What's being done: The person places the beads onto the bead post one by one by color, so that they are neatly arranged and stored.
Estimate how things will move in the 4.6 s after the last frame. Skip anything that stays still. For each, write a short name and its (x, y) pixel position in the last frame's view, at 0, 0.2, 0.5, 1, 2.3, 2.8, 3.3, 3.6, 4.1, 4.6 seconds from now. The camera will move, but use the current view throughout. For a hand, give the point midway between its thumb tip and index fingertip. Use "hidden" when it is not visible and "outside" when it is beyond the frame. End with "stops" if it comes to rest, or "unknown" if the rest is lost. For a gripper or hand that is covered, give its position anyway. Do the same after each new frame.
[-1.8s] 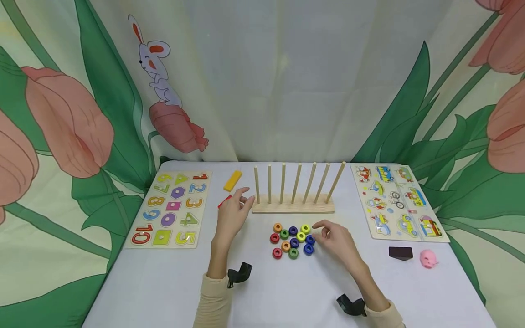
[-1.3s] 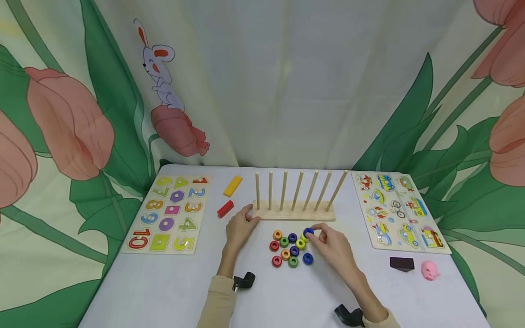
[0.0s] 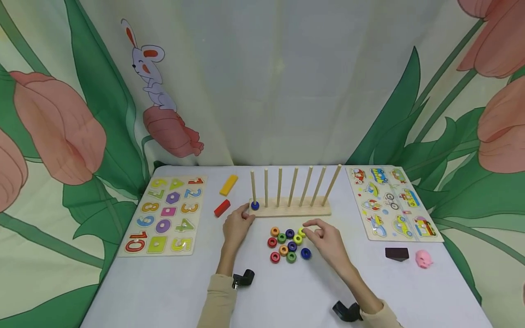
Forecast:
blue bead: (306, 253) (306, 253) (305, 252) (287, 207) (255, 201) stops
yellow bead: (302, 231) (302, 231) (302, 231) (302, 231) (302, 231) (303, 226) (278, 175) (268, 167) (266, 205) (266, 205)
right hand: (306, 228) (309, 244) (308, 254) (289, 210) (301, 217) (304, 227) (280, 179) (269, 169) (284, 199) (298, 239)

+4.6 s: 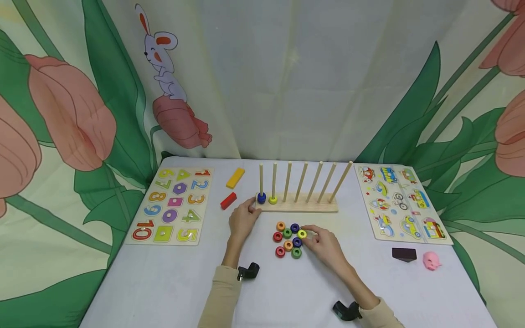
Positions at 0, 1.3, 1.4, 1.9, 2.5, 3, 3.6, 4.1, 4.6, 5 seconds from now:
yellow bead: (302, 234) (276, 162) (273, 171) (273, 196) stops
dark purple bead: (294, 228) (294, 228) (294, 228) (294, 228) (294, 224) (291, 174) (285, 197) stops
dark purple bead: (297, 242) (297, 242) (297, 242) (297, 242) (297, 242) (297, 242) (297, 242) (297, 242) (296, 240) (295, 216)
right hand: (304, 235) (278, 163) (279, 164) (291, 216) (296, 224) (295, 178) (298, 166) (295, 229) (298, 241) (297, 217)

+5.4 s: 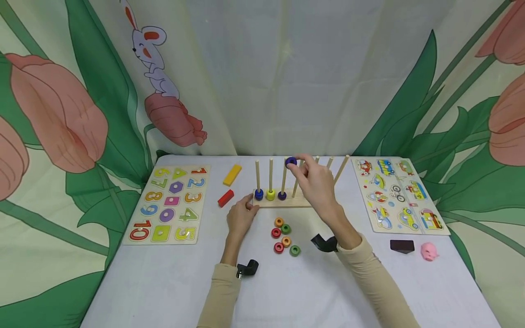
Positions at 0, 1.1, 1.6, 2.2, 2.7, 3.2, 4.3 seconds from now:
dark purple bead: (290, 162) (282, 191) stops
green bead: (285, 229) (285, 229) (286, 227) (300, 172) (299, 165) (293, 194) (293, 194)
green bead: (295, 251) (295, 251) (295, 251) (295, 251) (295, 251) (295, 251) (305, 177)
right hand: (294, 165) (287, 222) (288, 228) (304, 173) (307, 160) (298, 223) (306, 180)

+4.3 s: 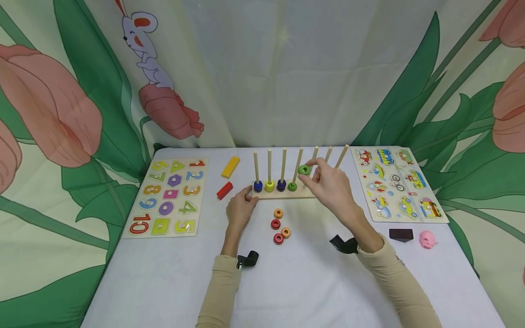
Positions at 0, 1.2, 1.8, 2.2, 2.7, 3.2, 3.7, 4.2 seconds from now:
green bead: (304, 169) (293, 182) stops
orange bead: (278, 213) (278, 213) (279, 210) (296, 177) (319, 143) (304, 185) stops
orange bead: (285, 232) (285, 232) (285, 232) (285, 232) (285, 232) (285, 232) (286, 231) (291, 220)
right hand: (305, 172) (286, 200) (281, 210) (299, 177) (322, 143) (312, 166) (288, 232) (292, 223)

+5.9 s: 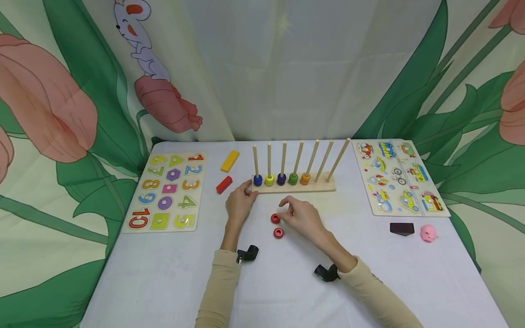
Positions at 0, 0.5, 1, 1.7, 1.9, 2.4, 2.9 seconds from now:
red bead: (276, 218) (282, 208) (335, 139) (320, 171) (316, 179) stops
red bead: (278, 232) (278, 232) (278, 232) (278, 232) (278, 232) (280, 229) (310, 166)
right hand: (282, 210) (285, 207) (336, 139) (312, 164) (289, 197) (279, 232) (307, 172)

